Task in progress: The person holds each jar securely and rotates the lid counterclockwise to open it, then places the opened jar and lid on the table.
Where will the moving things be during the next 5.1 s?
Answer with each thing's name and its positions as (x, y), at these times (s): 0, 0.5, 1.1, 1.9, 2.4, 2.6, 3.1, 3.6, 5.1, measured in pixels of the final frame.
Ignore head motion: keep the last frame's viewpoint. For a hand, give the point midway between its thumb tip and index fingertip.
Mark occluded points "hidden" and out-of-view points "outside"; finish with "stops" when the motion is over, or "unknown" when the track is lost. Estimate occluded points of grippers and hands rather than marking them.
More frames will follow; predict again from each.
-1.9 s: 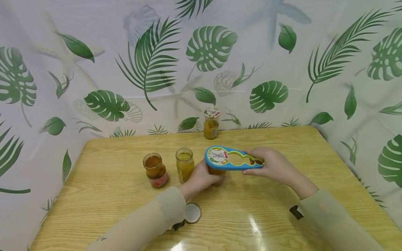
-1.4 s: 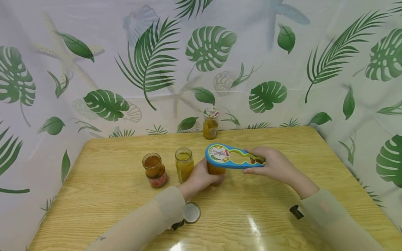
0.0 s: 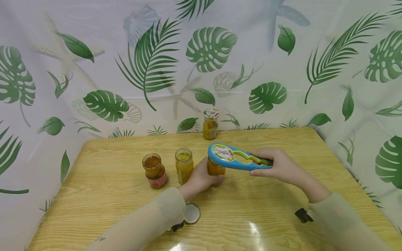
blue and green jar opener: (239, 159) (239, 180) (240, 197) (239, 211) (240, 207) (242, 205) (242, 209) (241, 214) (242, 216)
white printed jar lid: (222, 152) (221, 176) (223, 196) (223, 211) (222, 205) (222, 203) (221, 204) (220, 208) (221, 209)
right hand: (251, 159) (253, 175) (253, 190) (252, 204) (257, 204) (256, 204) (252, 206) (250, 211) (254, 213)

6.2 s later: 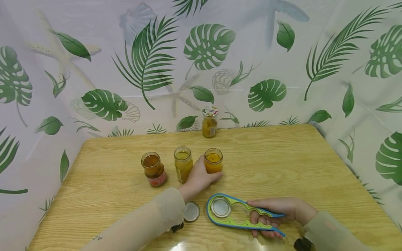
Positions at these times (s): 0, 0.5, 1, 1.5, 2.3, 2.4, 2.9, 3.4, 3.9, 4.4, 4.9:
blue and green jar opener: (242, 214) (241, 214) (242, 215) (246, 209) (251, 201) (252, 198) (256, 189) (259, 189) (259, 191) (260, 193) (260, 196)
left hand: (222, 162) (221, 162) (221, 160) (221, 154) (222, 147) (223, 145) (222, 126) (222, 106) (224, 112) (222, 128) (219, 132)
right hand: (254, 212) (254, 213) (254, 212) (262, 204) (267, 197) (268, 196) (270, 190) (273, 190) (274, 192) (274, 194) (274, 196)

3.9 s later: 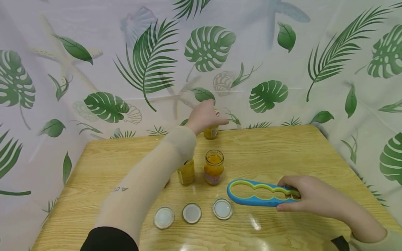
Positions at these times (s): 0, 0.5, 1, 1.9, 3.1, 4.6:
blue and green jar opener: (261, 193) (261, 195) (261, 198) (257, 200) (257, 203) (256, 205)
glass jar of yellow fruit: (211, 132) (212, 133) (214, 132) (211, 141) (223, 146) (245, 172)
white printed jar lid: (217, 112) (215, 111) (213, 112) hidden (228, 134) (251, 156)
left hand: (225, 113) (223, 129) (220, 133) (222, 132) (229, 136) (250, 157)
right hand: (276, 194) (276, 196) (276, 198) (272, 199) (271, 202) (271, 204)

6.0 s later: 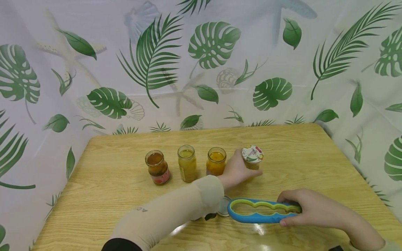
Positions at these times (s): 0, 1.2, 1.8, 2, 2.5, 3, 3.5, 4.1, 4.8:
blue and green jar opener: (263, 211) (269, 204) (280, 184) (281, 175) (277, 163) (276, 161) (275, 162) stops
left hand: (254, 157) (254, 165) (253, 164) (253, 165) stops
right hand: (277, 208) (283, 203) (293, 187) (294, 182) (289, 170) (286, 167) (285, 168) (284, 170) (282, 166)

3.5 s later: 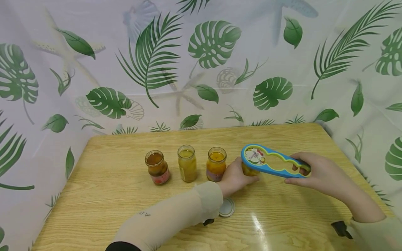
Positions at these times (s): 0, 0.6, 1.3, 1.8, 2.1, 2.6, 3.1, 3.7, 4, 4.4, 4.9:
blue and green jar opener: (275, 162) (274, 163) (273, 163) (273, 162) (273, 160) (274, 160) (277, 156) (282, 157) (286, 160) (287, 171) (285, 198)
white printed jar lid: (254, 155) (253, 156) (253, 156) (253, 156) (253, 156) (254, 155) (259, 150) (265, 151) (268, 154) (269, 164) (266, 195)
right hand: (285, 168) (284, 170) (282, 166) (284, 165) (284, 163) (283, 161) (286, 159) (291, 161) (296, 164) (299, 171) (299, 192)

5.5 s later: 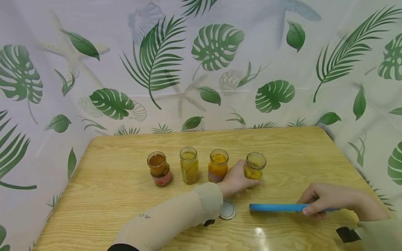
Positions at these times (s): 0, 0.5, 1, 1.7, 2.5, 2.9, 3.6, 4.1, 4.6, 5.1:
blue and green jar opener: (286, 208) (288, 209) (288, 213) (284, 221) (285, 219) (288, 215) (301, 201) (300, 197) (302, 186) (299, 186)
white printed jar lid: (265, 202) (262, 206) (263, 208) (260, 213) stops
right hand: (303, 206) (303, 207) (297, 210) (296, 215) (297, 214) (299, 208) (311, 195) (314, 194) (314, 187) (309, 188)

